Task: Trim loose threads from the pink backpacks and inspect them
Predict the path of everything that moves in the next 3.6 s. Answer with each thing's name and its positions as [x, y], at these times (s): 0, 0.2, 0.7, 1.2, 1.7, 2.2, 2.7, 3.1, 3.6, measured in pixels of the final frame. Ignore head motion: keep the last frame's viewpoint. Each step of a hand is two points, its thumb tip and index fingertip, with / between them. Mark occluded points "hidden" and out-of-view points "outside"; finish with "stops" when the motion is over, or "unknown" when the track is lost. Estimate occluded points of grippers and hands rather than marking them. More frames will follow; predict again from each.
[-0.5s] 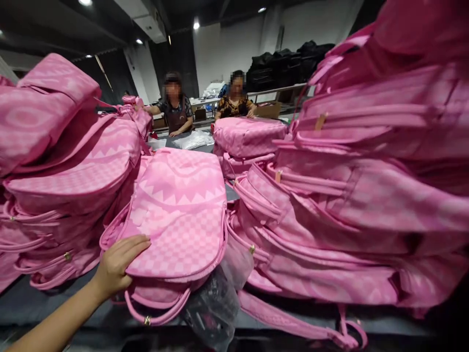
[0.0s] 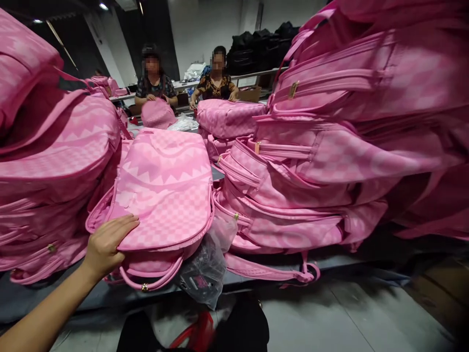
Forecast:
pink checkered backpack: [161, 200] [164, 195] [149, 196] stops
clear plastic bag: [207, 262] [207, 262] [207, 262] [208, 261] [217, 259] [219, 264] [218, 273] [222, 262] [203, 281]
left hand: [118, 244]/[141, 222] [115, 247]/[137, 223] [142, 340]/[160, 316] [191, 260]/[186, 235] [192, 263]/[189, 242] [194, 263]/[192, 243] [195, 263]/[193, 243] [197, 258]/[195, 241] outside/[247, 342]

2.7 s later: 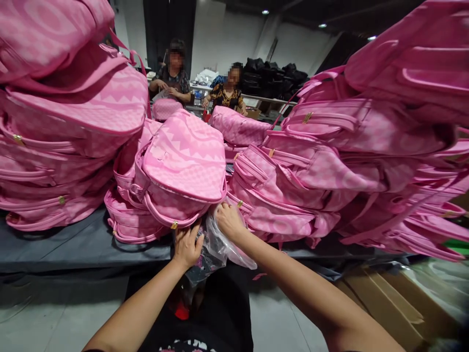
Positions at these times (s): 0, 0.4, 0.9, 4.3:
pink checkered backpack: [182, 166] [182, 166] [182, 166] [152, 251]
clear plastic bag: [218, 244] [224, 236] [237, 233] [237, 233]
left hand: [201, 233]/[201, 218] [202, 230]/[201, 217] [259, 293]/[264, 265] [155, 232]/[155, 217]
right hand: [216, 211]/[213, 210] [228, 216]/[225, 216] [287, 280]/[274, 269] [168, 321]/[150, 296]

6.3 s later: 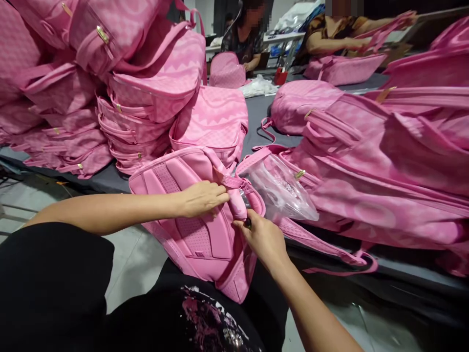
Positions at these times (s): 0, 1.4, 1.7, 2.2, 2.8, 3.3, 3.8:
pink checkered backpack: [199, 220] [212, 225] [205, 224] [201, 222] [192, 201] [207, 204] [208, 207]
green thread trimming pen: [247, 223] hidden [264, 209] [262, 194] [238, 237] [289, 258] hidden
left hand: [221, 209]/[223, 205] [208, 198]/[214, 203] [204, 195]/[212, 199] [195, 178]/[189, 162] [222, 227]/[224, 230] [219, 222]/[219, 202] [229, 219]/[225, 216]
right hand: [236, 221]/[244, 222] [232, 201]/[229, 204] [222, 199]/[220, 200] [206, 185]/[206, 186] [219, 225]/[219, 216] [238, 234]/[238, 211] unknown

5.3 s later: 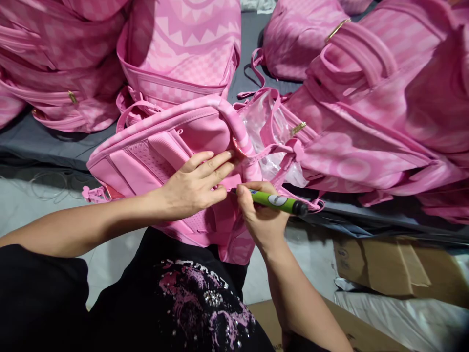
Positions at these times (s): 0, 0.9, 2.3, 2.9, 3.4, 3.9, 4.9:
pink checkered backpack: [183, 176] [247, 250] [201, 209] [201, 206] [202, 203] [200, 204] [199, 193]
green thread trimming pen: [273, 200] [298, 266] [220, 194] [214, 187] [222, 189] [221, 188] [226, 180]
left hand: [222, 189]/[221, 190] [211, 208]/[218, 202] [198, 163]/[225, 143] [198, 165]/[219, 137] [197, 163]/[219, 137] [197, 166]/[221, 138] [203, 159]/[222, 132]
right hand: [242, 185]/[242, 191] [241, 229]/[229, 205] [209, 194]/[200, 187] [203, 190]/[197, 185] [211, 189]/[202, 183] stops

